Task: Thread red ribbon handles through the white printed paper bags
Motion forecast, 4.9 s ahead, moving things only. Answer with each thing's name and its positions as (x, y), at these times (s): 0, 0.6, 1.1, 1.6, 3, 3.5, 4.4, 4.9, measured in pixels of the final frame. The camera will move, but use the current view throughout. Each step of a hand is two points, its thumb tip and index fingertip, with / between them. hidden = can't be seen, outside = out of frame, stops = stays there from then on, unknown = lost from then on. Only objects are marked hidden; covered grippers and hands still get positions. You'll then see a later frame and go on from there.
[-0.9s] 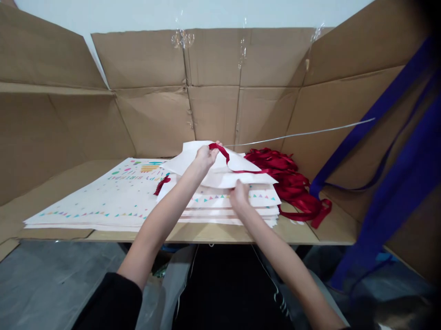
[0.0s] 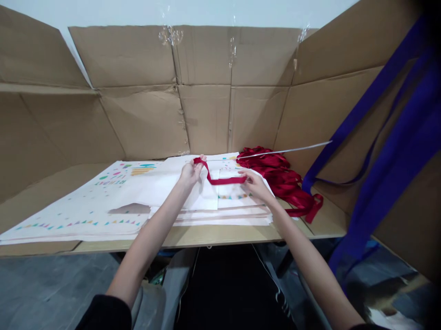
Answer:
red ribbon handle: (215, 182) (219, 200) (227, 197) (227, 198) (232, 205) (232, 206) stops
thin metal threading rod: (272, 152) (268, 185) (256, 200) (287, 222) (272, 204) (280, 204) (300, 182) (278, 187)
left hand: (195, 161)/(198, 154) (216, 157)/(218, 159) (219, 163)/(223, 165) (216, 185)/(217, 176) (220, 189)/(219, 184) (218, 185)/(220, 184) (216, 187)/(216, 183) (213, 193)/(214, 181)
right hand: (242, 184)/(237, 181) (219, 164)/(217, 159) (222, 170)/(227, 171) (220, 174)/(224, 174) (216, 182)/(224, 181) (218, 185)/(222, 185) (224, 188)/(228, 186) (220, 185)/(221, 181)

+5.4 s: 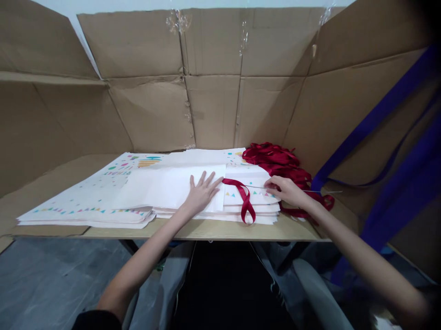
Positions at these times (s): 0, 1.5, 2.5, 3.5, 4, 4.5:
white printed paper bag: (171, 188) (173, 187) (176, 187) (204, 188) (215, 187) (215, 187)
red ribbon handle: (245, 199) (237, 185) (235, 180) (260, 178) (158, 181) (156, 184)
thin metal threading rod: (265, 188) (232, 178) hidden hidden hidden hidden
left hand: (218, 191)/(223, 179) (221, 188)/(216, 174) (213, 185)/(214, 173) (243, 180)/(242, 170) (150, 173)/(141, 170) (164, 179)/(162, 174)
right hand: (266, 189)/(263, 188) (238, 177)/(238, 180) (239, 178)/(238, 179) (256, 170)/(255, 170) (237, 185)/(235, 174) (237, 184)/(236, 174)

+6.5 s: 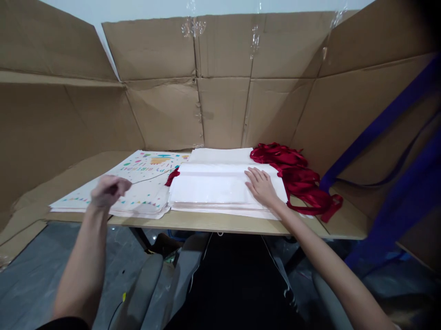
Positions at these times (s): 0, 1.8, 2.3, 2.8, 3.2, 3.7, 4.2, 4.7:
white printed paper bag: (226, 184) (220, 186) stops
red ribbon handle: (172, 177) (164, 176) (164, 176) (164, 176) (163, 175) (168, 177) stops
left hand: (111, 170)/(115, 191) (156, 177)/(158, 175) unknown
right hand: (247, 182)/(245, 172) (249, 181)/(252, 172) (253, 180)/(265, 171) (263, 182)/(273, 173) (266, 182)/(277, 174) (267, 182)/(272, 177) (279, 181)/(278, 175) (297, 184)/(297, 186)

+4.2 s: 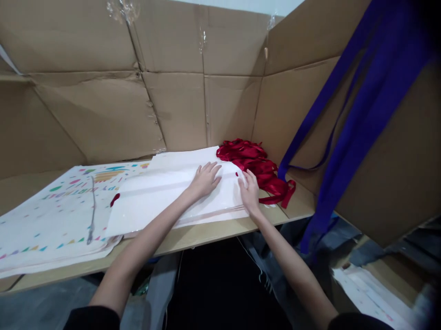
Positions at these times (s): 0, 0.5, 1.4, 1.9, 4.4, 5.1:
thin metal threading rod: (93, 209) (93, 209) (93, 209) (93, 209) (232, 136) (256, 153)
red ribbon handle: hidden (265, 180) (229, 153) (204, 150) hidden (215, 173)
left hand: (220, 178)/(222, 168) (220, 162)/(219, 155) (210, 144)/(209, 132) (186, 143)/(182, 133) unknown
right hand: (243, 178)/(242, 172) (260, 178)/(260, 179) (210, 143)/(209, 134) (228, 155)/(223, 157) (172, 138)/(166, 136) (209, 147)/(209, 149)

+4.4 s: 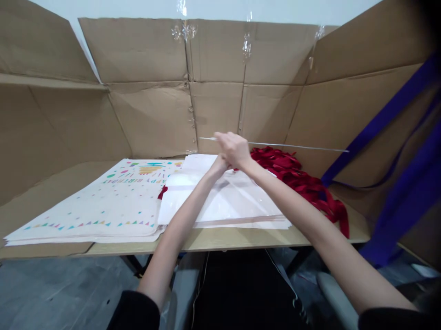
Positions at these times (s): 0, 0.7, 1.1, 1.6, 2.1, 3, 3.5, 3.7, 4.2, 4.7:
white printed paper bag: (220, 200) (220, 200) (220, 200) (220, 200) (220, 200) (220, 200) (220, 200) (220, 200) (220, 200) (193, 193)
thin metal threading rod: (276, 144) (302, 163) (310, 171) (311, 179) (315, 180) (307, 174) (304, 196) (298, 195) (333, 194) (340, 173)
red ribbon handle: hidden (255, 178) (256, 180) (256, 181) (260, 184) (250, 198) (255, 195) (253, 195) (268, 193) (284, 195)
right hand: (220, 141)/(213, 139) (252, 153)/(250, 155) (251, 155)/(249, 158) (251, 161)/(249, 166) (252, 160)/(252, 166) (250, 155)/(244, 156) (249, 159)/(241, 158) (247, 156)/(247, 153) (256, 154)/(258, 148) (263, 178)/(262, 172)

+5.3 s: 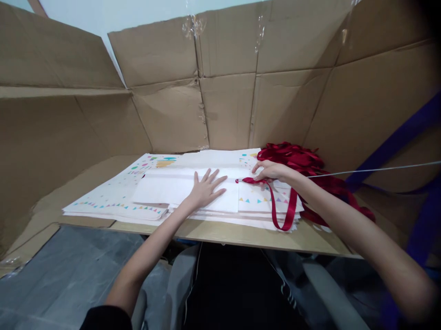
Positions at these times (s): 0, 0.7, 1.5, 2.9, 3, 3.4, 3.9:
thin metal threading rod: (334, 174) (297, 174) (261, 180) (249, 181) (250, 180) hidden hidden
red ribbon handle: (274, 204) (268, 208) (265, 212) (258, 185) (257, 185) (246, 185) (248, 183)
right hand: (251, 181)/(251, 174) (243, 180)/(241, 171) (269, 178)/(269, 181) (261, 180)/(262, 182) (265, 180)/(265, 182) (240, 179)/(239, 183) (244, 174)/(241, 177)

